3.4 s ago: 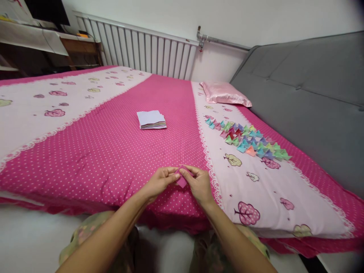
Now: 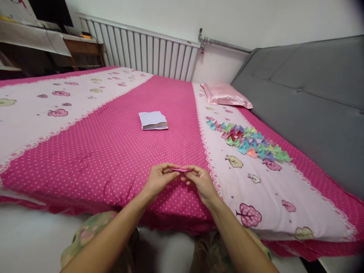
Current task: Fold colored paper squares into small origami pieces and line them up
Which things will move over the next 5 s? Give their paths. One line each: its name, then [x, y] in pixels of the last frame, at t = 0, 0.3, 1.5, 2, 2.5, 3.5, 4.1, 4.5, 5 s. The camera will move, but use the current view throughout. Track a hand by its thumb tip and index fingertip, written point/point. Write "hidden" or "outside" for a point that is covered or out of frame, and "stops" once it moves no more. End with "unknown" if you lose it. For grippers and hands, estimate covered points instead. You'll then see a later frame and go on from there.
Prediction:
left hand: [182, 173]/[180, 169] [181, 172]/[179, 170] [180, 169]/[180, 162] [182, 172]/[182, 165] [180, 172]/[183, 169] [185, 172]/[175, 184] [181, 168]/[179, 182] [182, 165]/[178, 180] [179, 166]/[175, 182]
right hand: [184, 171]/[183, 169] [183, 173]/[183, 169] [185, 170]/[183, 167] [185, 170]/[189, 168] [184, 170]/[183, 168] [183, 169]/[186, 168] [181, 170]/[179, 177] [186, 165]/[179, 176] [186, 165]/[178, 179]

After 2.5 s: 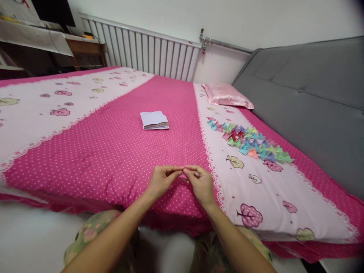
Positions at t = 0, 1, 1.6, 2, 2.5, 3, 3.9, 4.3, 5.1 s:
left hand: [182, 172]/[184, 169] [186, 172]/[177, 183] [182, 168]/[180, 182] [184, 165]/[179, 179] [180, 165]/[177, 181] [185, 172]/[185, 157] [180, 170]/[183, 158] [179, 170]/[184, 158] [179, 170]/[185, 163]
right hand: [186, 170]/[184, 168] [185, 168]/[188, 167] [182, 170]/[181, 177] [188, 165]/[181, 176] [187, 165]/[179, 179] [189, 165]/[187, 176] [184, 168]/[182, 182] [183, 168]/[181, 184] [186, 167]/[176, 187]

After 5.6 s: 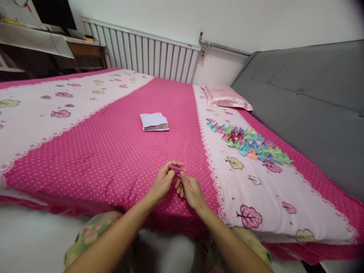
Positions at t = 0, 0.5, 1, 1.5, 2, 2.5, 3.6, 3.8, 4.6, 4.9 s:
magenta origami paper: [177, 170] [182, 172] [181, 174] [178, 176] [183, 172] [183, 174] [187, 176] [187, 176] [183, 172] [184, 173]
left hand: [178, 170]/[184, 165] [186, 178]/[187, 159] [182, 174]/[188, 166] [175, 175]/[183, 163] [187, 179]/[188, 171] [188, 178]/[181, 182] [192, 182]/[187, 188] [191, 182]/[184, 187] [188, 176]/[182, 182] [190, 178]/[184, 183]
right hand: [182, 172]/[175, 188] [188, 167]/[180, 185] [185, 168]/[178, 191] [179, 174]/[180, 175] [183, 173]/[184, 170] [184, 171]/[185, 172] [189, 168]/[193, 175] [189, 168]/[193, 176] [185, 170]/[188, 174] [186, 170]/[187, 171]

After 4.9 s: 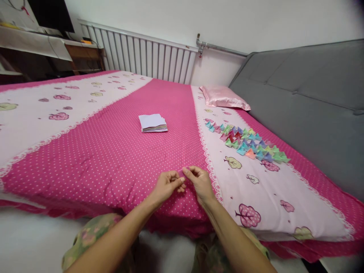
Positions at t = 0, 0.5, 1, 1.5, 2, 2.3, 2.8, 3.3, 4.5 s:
left hand: [188, 178]/[182, 184] [189, 180]/[182, 186] [186, 176]/[181, 181] [185, 177]/[183, 169] [180, 173]/[180, 169] [180, 172]/[180, 169] [178, 174]/[181, 170] [177, 175]/[179, 171] unknown
right hand: [184, 171]/[185, 172] [186, 170]/[189, 176] [190, 165]/[187, 171] [187, 169]/[185, 168] [184, 173]/[179, 170] [184, 174]/[180, 171] [184, 174]/[180, 171] [183, 175]/[180, 174] [188, 176]/[187, 174]

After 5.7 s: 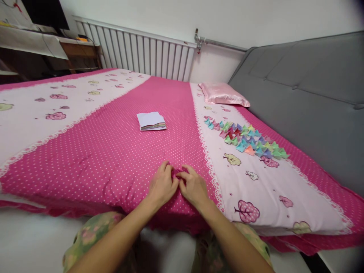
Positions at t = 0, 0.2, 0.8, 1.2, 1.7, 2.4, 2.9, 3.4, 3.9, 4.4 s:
left hand: [174, 177]/[175, 171] [174, 178]/[175, 172] [172, 172]/[177, 171] [174, 172]/[175, 173] [172, 170]/[175, 170] [172, 170]/[174, 170] [174, 173]/[175, 173] [173, 173]/[175, 174] [172, 173]/[175, 175] [175, 171]/[172, 158]
right hand: [182, 179]/[176, 175] [182, 179]/[176, 175] [184, 179]/[176, 175] [184, 178]/[176, 175] [184, 179]/[176, 175] [184, 178]/[176, 175] [184, 179]/[176, 174] [182, 176]/[179, 174] [178, 174]/[176, 172] [181, 170]/[177, 169]

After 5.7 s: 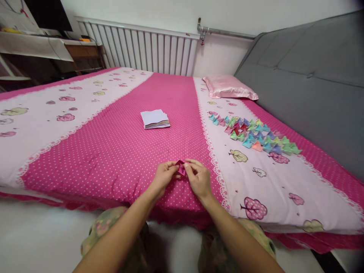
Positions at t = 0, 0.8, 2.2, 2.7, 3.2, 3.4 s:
magenta origami paper: [180, 167] [183, 175] [176, 162] [191, 161] [254, 176] [261, 170]
left hand: [182, 167]/[184, 167] [184, 173]/[183, 173] [170, 161]/[174, 160] [168, 165]/[171, 161] [188, 179]/[186, 169] [188, 177]/[186, 168]
right hand: [186, 165]/[182, 167] [183, 173]/[183, 169] [180, 169]/[178, 165] [195, 167]/[192, 166] [265, 188]/[258, 186] [271, 181]/[265, 178]

